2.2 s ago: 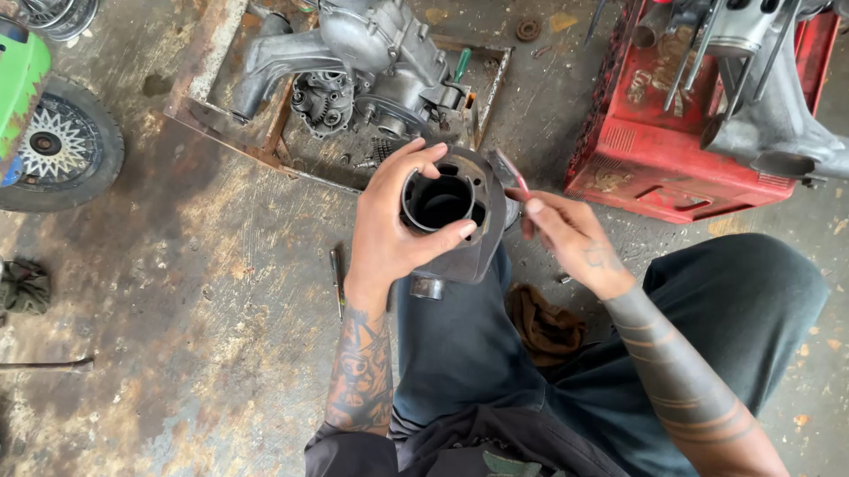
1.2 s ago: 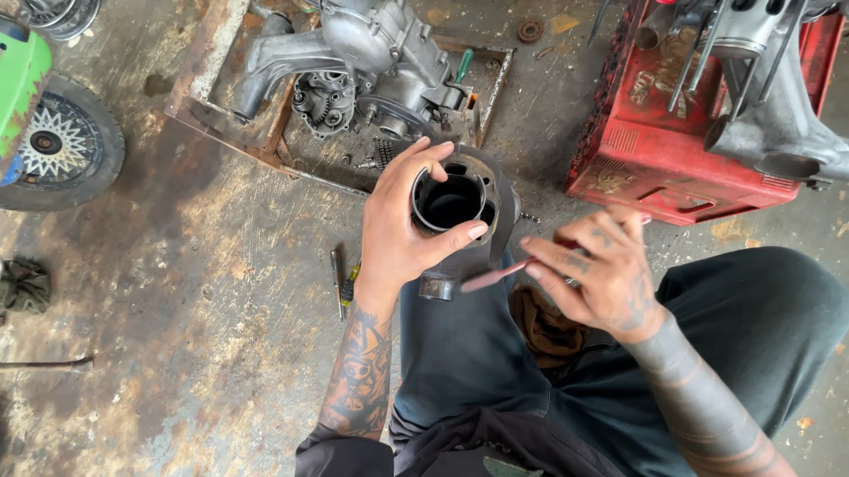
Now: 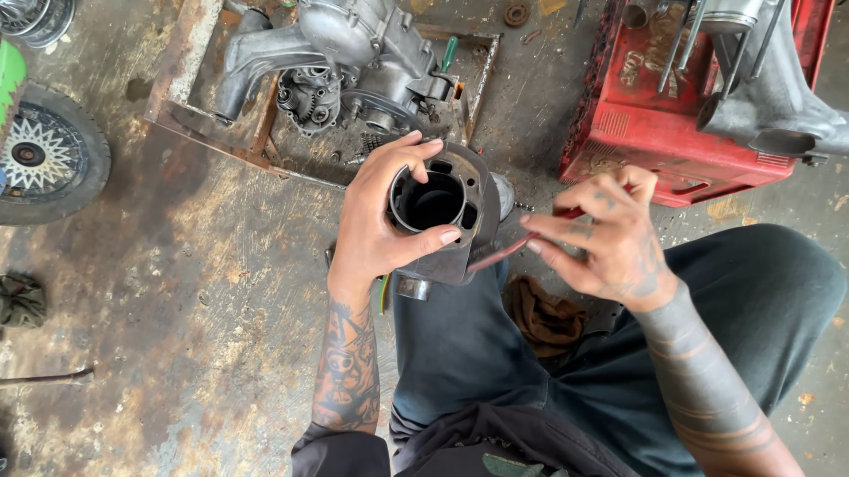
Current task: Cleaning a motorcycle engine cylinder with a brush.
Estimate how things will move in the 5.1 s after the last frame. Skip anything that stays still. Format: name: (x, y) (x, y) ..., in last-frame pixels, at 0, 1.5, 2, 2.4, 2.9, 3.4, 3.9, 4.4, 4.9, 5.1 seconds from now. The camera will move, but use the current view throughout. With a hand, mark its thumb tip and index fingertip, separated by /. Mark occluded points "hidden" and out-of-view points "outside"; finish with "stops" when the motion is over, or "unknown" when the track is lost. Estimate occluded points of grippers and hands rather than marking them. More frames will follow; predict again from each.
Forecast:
dark finned engine cylinder: (442, 213) (439, 213) (443, 211) (445, 210) (447, 205) (443, 204) (443, 200) stops
red-handled brush: (528, 238) (539, 225) (534, 224) (552, 184) (552, 163) (536, 201) (518, 203) (521, 211) (526, 203) (507, 234)
left hand: (466, 236)/(424, 186) (459, 236)/(418, 194) (465, 237)/(426, 184) (463, 236)/(427, 183) (461, 230)/(429, 180) (454, 226)/(422, 178) (440, 205)/(415, 168) stops
right hand: (526, 242)/(521, 226) (545, 234)/(561, 218) (533, 230)/(548, 214) (549, 191)/(569, 179) (551, 169)/(572, 162) (536, 207)/(551, 196) (521, 204)/(519, 194) (527, 212)/(521, 201) (528, 206)/(529, 195) (507, 235)/(505, 224)

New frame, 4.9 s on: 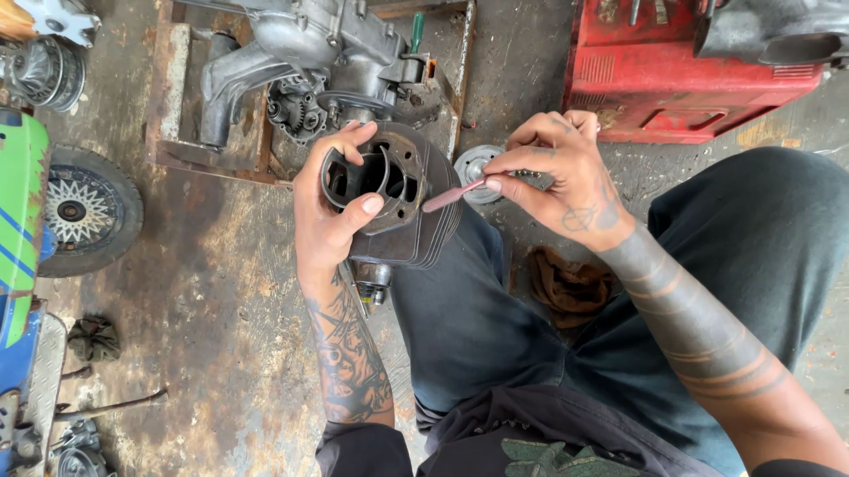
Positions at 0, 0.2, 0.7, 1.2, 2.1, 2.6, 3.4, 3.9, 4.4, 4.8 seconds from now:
red-handled brush: (483, 182) (468, 218) (483, 185) (471, 226) (503, 196) (483, 231) (480, 223) (478, 218) (507, 193) (505, 193)
right hand: (486, 184)/(484, 172) (469, 219)/(464, 208) (488, 186)/(487, 175) (476, 223)/(472, 218) (508, 196)/(505, 190) (487, 230)/(485, 223) (478, 226)/(485, 213) (475, 220)/(485, 206) (512, 192)/(521, 181) (511, 193)/(524, 181)

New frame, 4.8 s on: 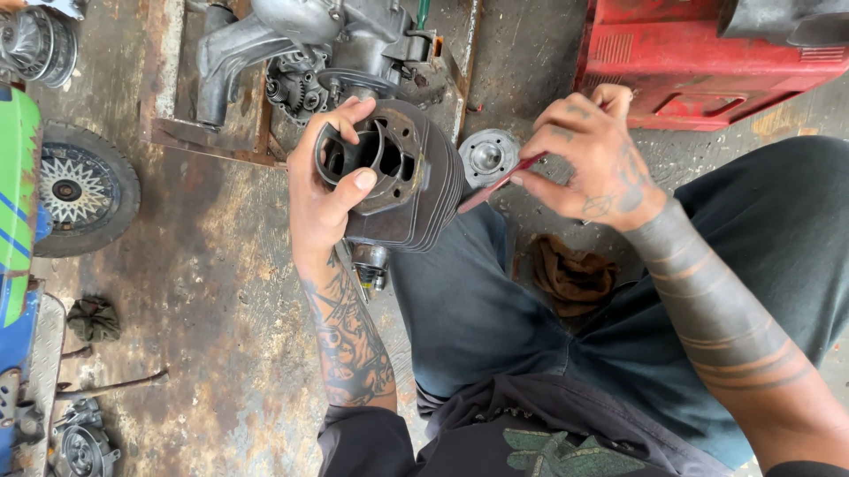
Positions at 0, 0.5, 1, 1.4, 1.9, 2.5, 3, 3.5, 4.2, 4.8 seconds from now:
dark finned engine cylinder: (391, 174) (388, 174) (389, 173) (390, 174) (385, 178) (395, 188) (393, 197) (395, 185) (395, 180) (405, 175)
red-handled brush: (511, 175) (510, 181) (488, 204) (493, 196) (504, 170) (492, 188) (508, 139) (499, 171) (511, 156) (455, 215)
left hand: (375, 177)/(356, 150) (370, 178)/(354, 148) (368, 175)/(353, 146) (371, 175)/(355, 149) (375, 185)/(355, 152) (399, 216)/(364, 174) (407, 227)/(365, 183) (406, 203)/(371, 163) (403, 193)/(369, 162) (430, 181)/(373, 162)
right hand: (517, 175)/(530, 162) (515, 183)/(529, 168) (490, 201)/(499, 192) (493, 195)/(506, 188) (502, 170)/(519, 154) (488, 186)/(501, 176) (507, 146)/(525, 130) (504, 177)/(515, 159) (510, 165)/(529, 147) (456, 218)/(466, 199)

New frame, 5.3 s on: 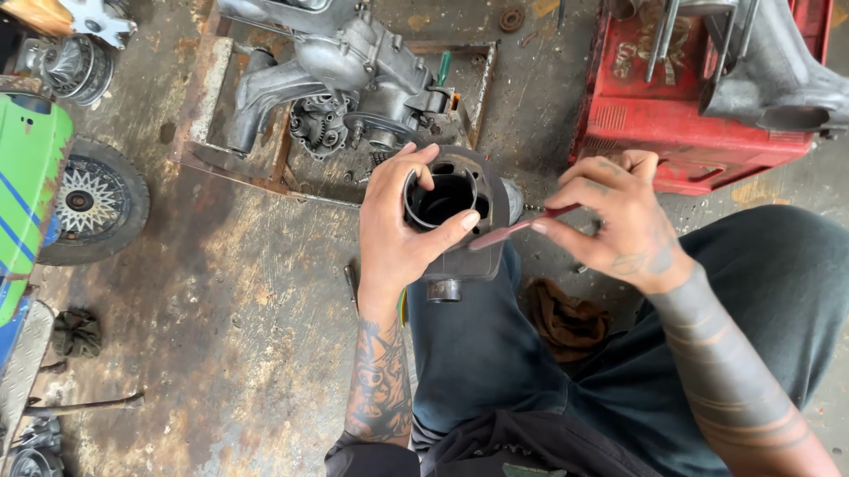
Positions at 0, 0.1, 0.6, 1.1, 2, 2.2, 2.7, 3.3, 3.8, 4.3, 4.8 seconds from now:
dark finned engine cylinder: (454, 212) (453, 212) (447, 215) (443, 217) (440, 234) (441, 233) (441, 231) (446, 232) (450, 230) stops
red-handled brush: (532, 221) (523, 243) (534, 227) (532, 237) (546, 206) (527, 243) (541, 220) (558, 205) (523, 205) (519, 207) (515, 219)
left hand: (472, 222)/(430, 198) (469, 222)/(431, 195) (470, 221)/(424, 196) (461, 228)/(420, 198) (448, 261)/(422, 211) (447, 261)/(422, 211) (449, 259)/(428, 205) (458, 263)/(436, 208) (470, 260)/(440, 207) stops
right hand: (536, 232)/(551, 212) (525, 252)/(539, 230) (535, 231)/(548, 215) (534, 241)/(550, 226) (541, 211)/(559, 198) (527, 246)/(545, 228) (539, 226)/(557, 211) (560, 212)/(577, 197) (532, 214)/(488, 184) (533, 210)/(490, 211) (522, 217)/(481, 195)

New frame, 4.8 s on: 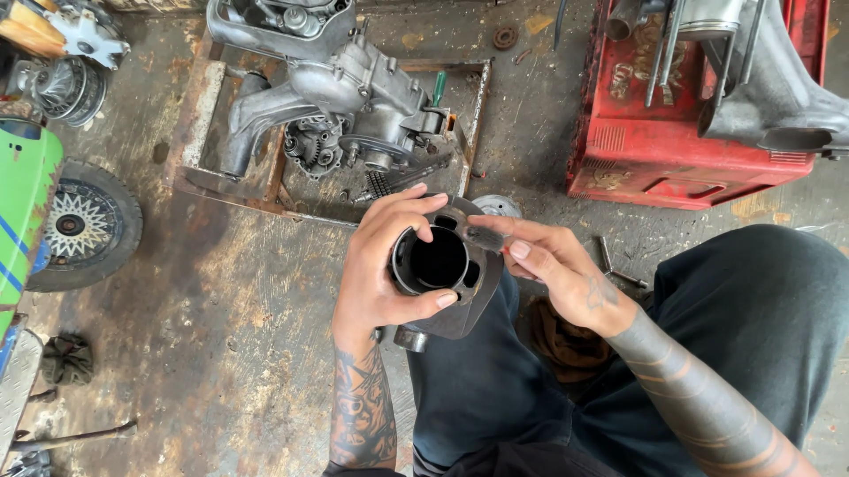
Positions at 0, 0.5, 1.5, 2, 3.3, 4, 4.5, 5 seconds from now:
dark finned engine cylinder: (444, 266) (446, 260) (449, 261) (450, 260) (451, 258) (456, 265) (477, 261) (466, 264)
red-handled brush: (507, 249) (534, 237) (534, 240) (528, 248) (514, 239) (512, 238) (533, 225) (524, 220)
left hand: (463, 301)/(429, 246) (464, 294)/(430, 240) (465, 296)/(432, 242) (465, 293)/(434, 239) (467, 291)/(435, 239) (475, 302)/(442, 250) (499, 298)/(462, 243) (489, 303)/(452, 246)
right hand: (515, 248)/(471, 223) (550, 218)/(478, 209) (549, 213)/(475, 207) (541, 226)/(478, 209) (529, 242)/(483, 218) (525, 230)/(490, 225) (561, 204)/(496, 210) (537, 211)/(484, 210)

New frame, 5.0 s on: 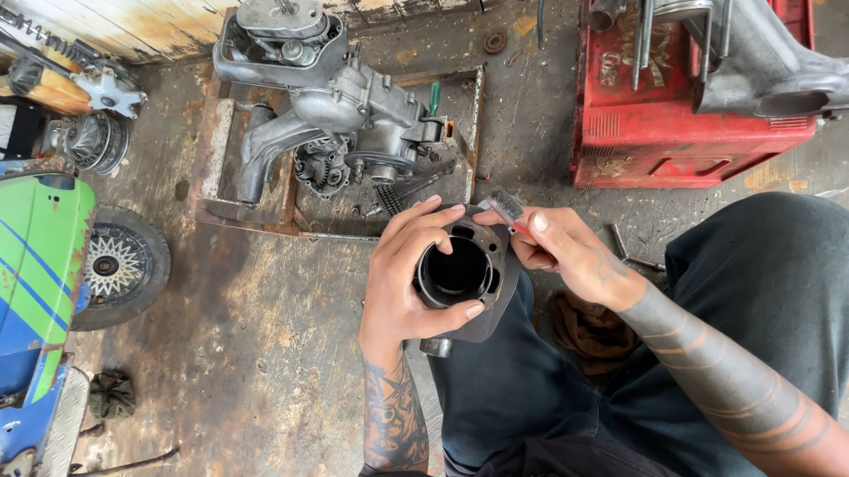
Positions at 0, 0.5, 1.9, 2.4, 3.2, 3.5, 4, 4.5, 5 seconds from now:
dark finned engine cylinder: (464, 273) (457, 275) (469, 273) (469, 273) (465, 270) (465, 269) (448, 269) (435, 270) (432, 269)
red-handled brush: (520, 225) (513, 225) (523, 229) (518, 240) (506, 250) (540, 213) (520, 284) (510, 297) (530, 242)
left hand: (490, 310)/(450, 257) (479, 308)/(439, 259) (491, 308)/(452, 257) (493, 309)/(453, 261) (488, 303)/(451, 253) (487, 304)/(456, 246) (459, 300)/(445, 241) (450, 306)/(428, 250) (441, 297)/(423, 246)
right hand: (530, 216)/(482, 219) (525, 214)/(472, 224) (534, 211)/(477, 218) (534, 217)/(506, 272) (515, 234)/(470, 219) (554, 209)/(517, 205) (530, 294)/(530, 293) (513, 308)/(500, 293) (528, 245)/(526, 230)

